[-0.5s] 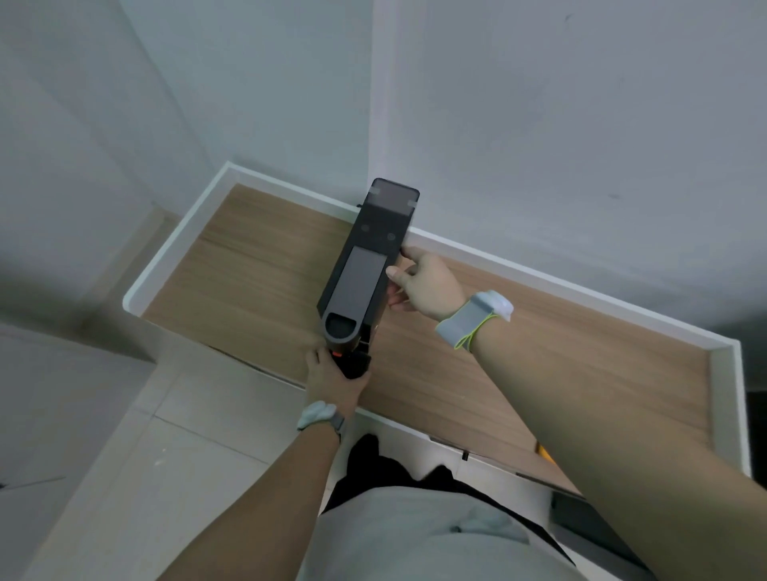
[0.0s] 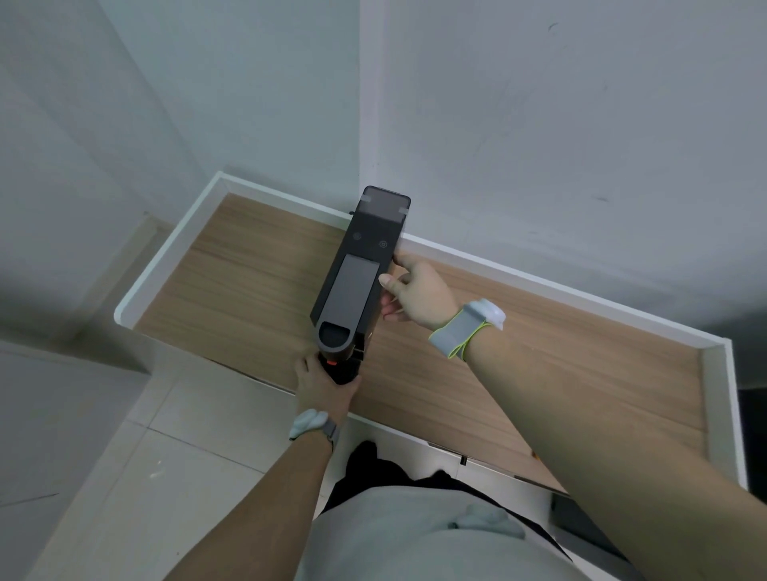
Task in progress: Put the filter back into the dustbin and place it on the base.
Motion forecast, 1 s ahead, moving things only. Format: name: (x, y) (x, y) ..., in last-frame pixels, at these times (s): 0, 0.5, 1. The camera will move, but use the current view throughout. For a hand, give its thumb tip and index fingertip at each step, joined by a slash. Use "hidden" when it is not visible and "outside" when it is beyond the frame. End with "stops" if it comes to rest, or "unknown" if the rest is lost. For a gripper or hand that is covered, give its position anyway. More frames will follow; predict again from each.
right hand: (386, 278)/(397, 255) (386, 278)/(398, 256) (404, 281)/(410, 270)

